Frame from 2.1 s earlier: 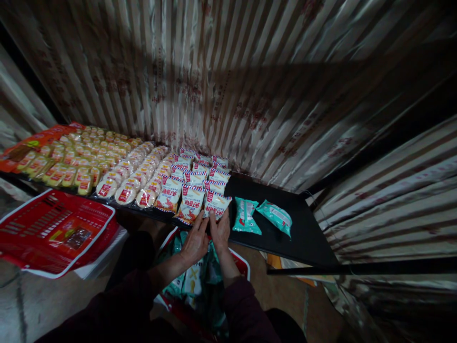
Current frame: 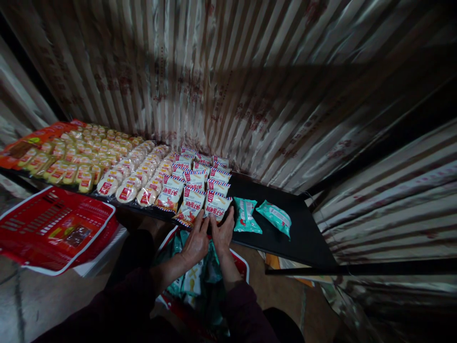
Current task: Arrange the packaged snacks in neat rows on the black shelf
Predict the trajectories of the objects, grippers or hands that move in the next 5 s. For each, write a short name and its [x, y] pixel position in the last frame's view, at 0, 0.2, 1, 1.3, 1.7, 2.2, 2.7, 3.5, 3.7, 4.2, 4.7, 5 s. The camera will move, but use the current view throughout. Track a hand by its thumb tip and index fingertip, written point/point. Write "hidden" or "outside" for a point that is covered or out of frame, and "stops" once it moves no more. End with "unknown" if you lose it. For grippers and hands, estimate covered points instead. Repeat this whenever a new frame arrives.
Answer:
left hand: [204, 236]/[210, 216] [202, 235]/[208, 217] [197, 222]/[192, 203] [193, 220]/[189, 204] [193, 208]/[187, 194] [198, 213]/[198, 198] [197, 215]/[199, 200] [200, 229]/[201, 212] [198, 249]/[204, 234] [184, 271]/[194, 260] [176, 269]/[179, 256] [176, 275]/[179, 261]
right hand: [212, 215]/[232, 207] [212, 216]/[233, 207] [210, 219]/[216, 206] [209, 218]/[217, 205] [209, 217]/[217, 204] [207, 215]/[215, 202] [207, 215]/[215, 202] [207, 222]/[217, 208] [210, 236]/[218, 222] [214, 271]/[217, 257] [214, 273]/[226, 265] [218, 275]/[226, 264]

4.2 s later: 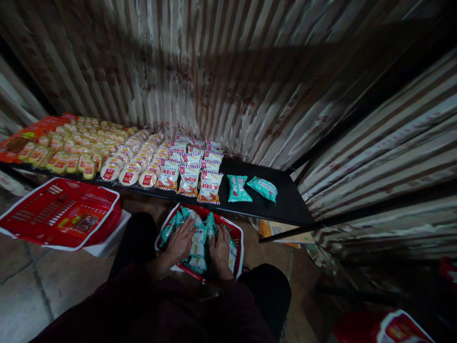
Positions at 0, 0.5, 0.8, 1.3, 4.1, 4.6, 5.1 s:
red shopping basket with white rim: [200, 244] [201, 242] [203, 243] [219, 248] stops
left hand: [189, 236]/[197, 228] [182, 238]/[184, 228] [183, 242]/[184, 232] [198, 250]/[198, 237] [230, 258]/[231, 262] [228, 245]/[228, 238] [212, 233]/[215, 225]
right hand: [214, 235]/[217, 225] [215, 238]/[225, 231] [218, 239]/[225, 231] [237, 244]/[241, 236] [243, 293]/[246, 308] [237, 243]/[238, 242] [220, 238]/[223, 228]

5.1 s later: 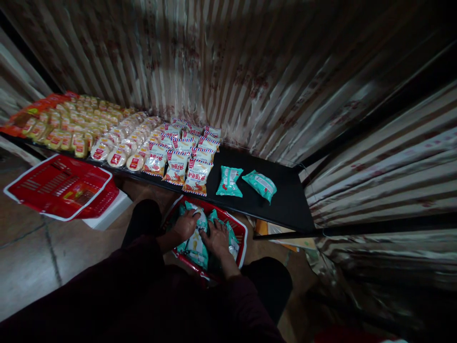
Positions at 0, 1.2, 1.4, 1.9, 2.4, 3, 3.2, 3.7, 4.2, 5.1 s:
teal snack packet: [197, 218] [204, 226] [206, 227] [210, 230] [209, 224] [215, 216] [221, 215] [219, 217] [215, 216] [229, 212]
left hand: [195, 223]/[201, 215] [201, 225]/[197, 218] [203, 229]/[199, 218] [211, 236]/[207, 224] [210, 225]/[208, 219] [210, 213]/[210, 211] [211, 216]/[212, 207] [220, 219]/[221, 212] [216, 214]/[219, 212] [218, 212]/[223, 202]
right hand: [202, 230]/[209, 220] [215, 238]/[215, 227] [219, 224]/[222, 219] [213, 227]/[216, 220] [212, 226]/[214, 216] [219, 223]/[222, 213] [224, 222]/[230, 212] [220, 229]/[223, 215] [223, 229]/[225, 217] [221, 224]/[233, 209]

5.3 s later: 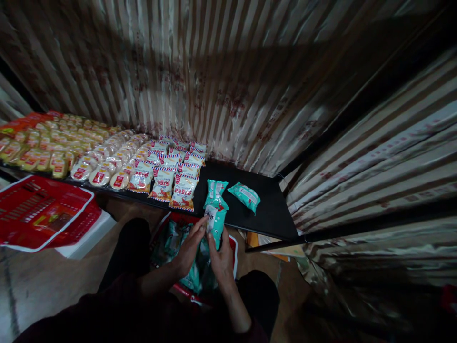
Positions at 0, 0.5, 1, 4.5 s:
teal snack packet: [216, 221] [219, 199] [226, 173] [215, 155]
left hand: [204, 227]/[208, 217] [211, 211]/[215, 200] [218, 186]/[218, 174] [219, 165]/[220, 164]
right hand: [211, 234]/[216, 222] [223, 210]/[229, 201] [228, 183]/[231, 175] [220, 163]/[223, 159]

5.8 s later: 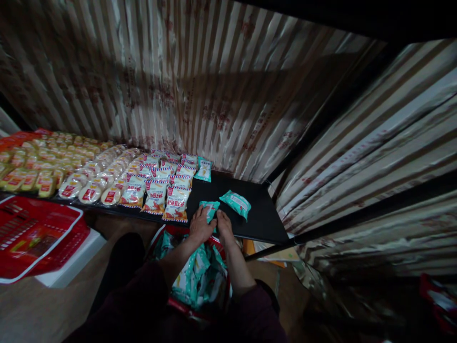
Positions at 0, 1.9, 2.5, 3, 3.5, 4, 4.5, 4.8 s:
teal snack packet: [208, 213] [201, 235] [197, 254] [207, 237] [207, 234] [209, 233] [213, 230] [212, 225]
right hand: [217, 209]/[215, 208] [207, 240]/[216, 220] [198, 261]/[202, 241] [212, 237]/[212, 238] [215, 238]/[209, 236] [216, 237]/[211, 228] [218, 233]/[213, 227] [215, 228]/[217, 221]

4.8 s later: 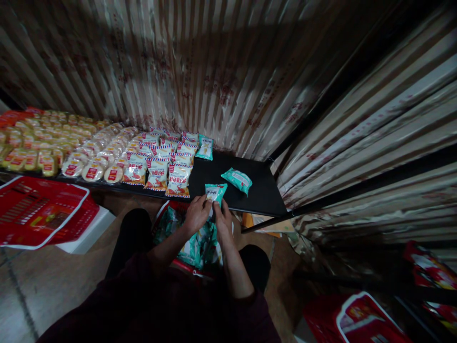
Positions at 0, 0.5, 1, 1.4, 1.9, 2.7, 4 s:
teal snack packet: [214, 200] [208, 200] [206, 200] [206, 201] [204, 202] [210, 199] [211, 184]
left hand: [210, 201]/[211, 196] [216, 205]/[213, 198] [207, 203]/[208, 197] [205, 204]/[208, 197] [203, 200]/[207, 197] [201, 196]/[206, 193] [208, 194]/[208, 186]
right hand: [217, 201]/[219, 196] [219, 205]/[216, 197] [216, 209]/[212, 201] [210, 211]/[211, 201] [198, 214]/[208, 200] [202, 209]/[213, 199] [212, 192]/[213, 188]

